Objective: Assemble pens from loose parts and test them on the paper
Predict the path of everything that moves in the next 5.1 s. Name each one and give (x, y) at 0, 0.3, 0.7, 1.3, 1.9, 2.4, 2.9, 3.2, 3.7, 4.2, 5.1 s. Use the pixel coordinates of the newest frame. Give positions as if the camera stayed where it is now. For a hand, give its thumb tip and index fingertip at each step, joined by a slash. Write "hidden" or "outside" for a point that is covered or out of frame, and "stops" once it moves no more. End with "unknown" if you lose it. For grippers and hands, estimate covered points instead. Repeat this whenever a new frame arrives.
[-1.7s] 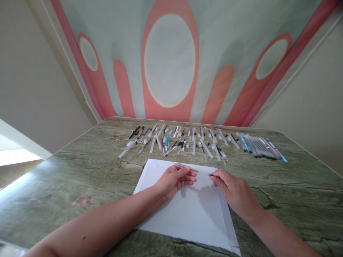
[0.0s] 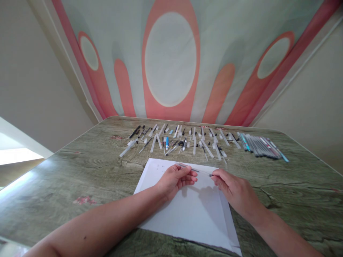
white paper sheet: (186, 202) (186, 202) (186, 202) (186, 202) (186, 202) (186, 202) (186, 202) (186, 201) (201, 209) (208, 211) (208, 211)
clear pen with black end: (196, 171) (196, 171) (196, 171) (196, 170) (195, 171) (196, 171) (209, 180) (236, 166) (232, 172) (236, 176) (234, 179)
left hand: (192, 168)/(193, 172) (191, 168)/(193, 171) (191, 168)/(193, 172) (191, 168)/(192, 172) (191, 168)/(192, 171) (192, 168)/(193, 171) (200, 176)/(207, 186) (208, 223)/(213, 207) (212, 248)/(221, 219) (221, 250)/(226, 217) (218, 252)/(227, 217)
right hand: (214, 179)/(213, 179) (214, 180)/(213, 179) (215, 179)/(213, 181) (214, 178)/(214, 181) (214, 178)/(214, 184) (214, 179)/(213, 184) (209, 183)/(201, 173) (227, 167)/(228, 167) (216, 172)/(217, 175) (217, 175)/(216, 177) (215, 179)/(215, 180)

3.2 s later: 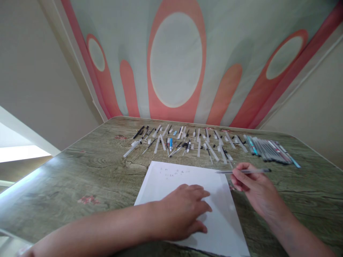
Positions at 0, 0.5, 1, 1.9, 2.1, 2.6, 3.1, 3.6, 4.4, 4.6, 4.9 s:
white paper sheet: (191, 206) (206, 215) (214, 217) stops
clear pen with black end: (244, 171) (239, 177) (244, 182) (242, 185) stops
left hand: (214, 232)/(220, 214) outside/(227, 227) outside/(233, 225) outside/(234, 225) outside/(234, 225) outside/(234, 225) unknown
right hand: (234, 172)/(236, 172) (223, 176)/(223, 179) (223, 180)/(222, 181) (221, 183)/(221, 185) (220, 184)/(222, 188) (220, 186)/(221, 189) (220, 185)/(221, 189) stops

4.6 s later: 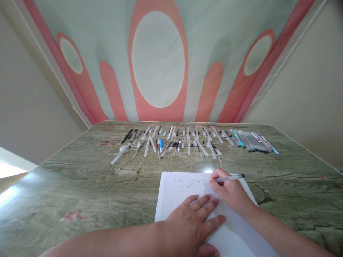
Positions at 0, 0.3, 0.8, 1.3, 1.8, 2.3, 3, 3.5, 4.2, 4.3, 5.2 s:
white paper sheet: (207, 213) (207, 213) (207, 213) (207, 213) (207, 213) (207, 213) (203, 209) (198, 203) stops
clear pen with black end: (228, 178) (228, 178) (228, 179) (228, 178) (228, 178) (228, 178) (241, 175) (192, 197) (190, 190) (191, 189) (184, 187)
small pen tip cone: hidden hidden hidden hidden hidden hidden hidden hidden (222, 157) (223, 156) (197, 178)
right hand: (211, 180)/(213, 184) (212, 180)/(214, 185) (212, 181)/(214, 185) (212, 182)/(214, 185) (212, 182)/(215, 186) (213, 182)/(214, 186) (220, 172)/(218, 171) (206, 194)/(194, 179) (224, 158)/(223, 159) (224, 157)/(224, 159) (203, 182)/(199, 178)

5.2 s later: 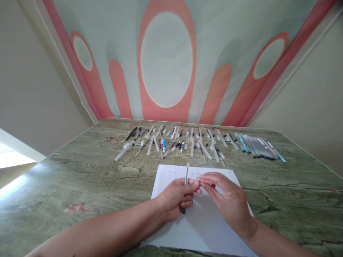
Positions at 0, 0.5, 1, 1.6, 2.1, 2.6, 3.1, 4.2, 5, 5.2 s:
clear pen with black end: (185, 188) (191, 193) (227, 181) (217, 189) stops
left hand: (201, 182)/(198, 190) (211, 197)/(205, 201) (197, 182)/(195, 182) (195, 179)/(193, 179) (196, 180)/(194, 179) stops
right hand: (205, 184)/(201, 180) (199, 180)/(191, 183) (224, 178)/(219, 172) (216, 194)/(208, 184) stops

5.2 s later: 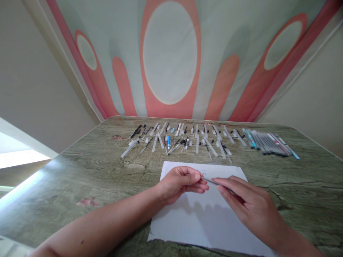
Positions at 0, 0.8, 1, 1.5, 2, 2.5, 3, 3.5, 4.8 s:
clear pen with black end: (223, 187) (269, 159) (274, 161) (289, 157) (239, 177) (224, 180) (221, 184) (217, 186) (246, 154)
clear pen cap: hidden hidden hidden (249, 138) (192, 165) (194, 169) (196, 175) (197, 181) (225, 142)
left hand: (200, 177)/(201, 177) (222, 162)/(226, 166) (231, 149)/(236, 152) (244, 146)/(247, 144) (194, 164)/(191, 166) (194, 168)/(190, 170) (197, 173)/(198, 177) (196, 173)/(215, 183) (206, 188)/(211, 176)
right hand: (222, 192)/(213, 182) (259, 158)/(253, 159) (261, 158)/(255, 159) (272, 154)/(260, 152) (233, 178)/(225, 172) (223, 185)/(216, 179) (221, 189)/(215, 185) (223, 193)/(215, 191) (250, 163)/(244, 162)

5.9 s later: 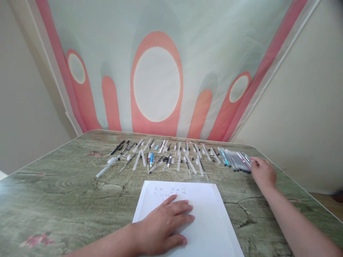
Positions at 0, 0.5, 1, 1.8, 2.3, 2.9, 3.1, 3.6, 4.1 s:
white paper sheet: (182, 220) (182, 220) (182, 220) (182, 220) (179, 223) (157, 219) (153, 217) (149, 219) (149, 219)
clear pen barrel with refill and cap: (200, 166) (200, 163) (199, 160) (211, 176) (213, 176) (213, 176) (213, 176) (214, 176) (190, 189)
left hand: (187, 249)/(198, 219) (187, 248)/(197, 221) (187, 251)/(196, 222) (187, 249)/(197, 222) (183, 250)/(193, 221) (145, 227)/(163, 215) (142, 222)/(157, 216) (145, 233)/(158, 212) (189, 206)/(186, 195)
right hand: (252, 161)/(249, 159) (200, 164)/(203, 164) (199, 162)/(200, 162) (212, 178)/(211, 174) (215, 176)/(214, 175) (215, 178)/(214, 179) (219, 177)/(216, 176) (221, 180)/(217, 178) (197, 194)/(194, 196)

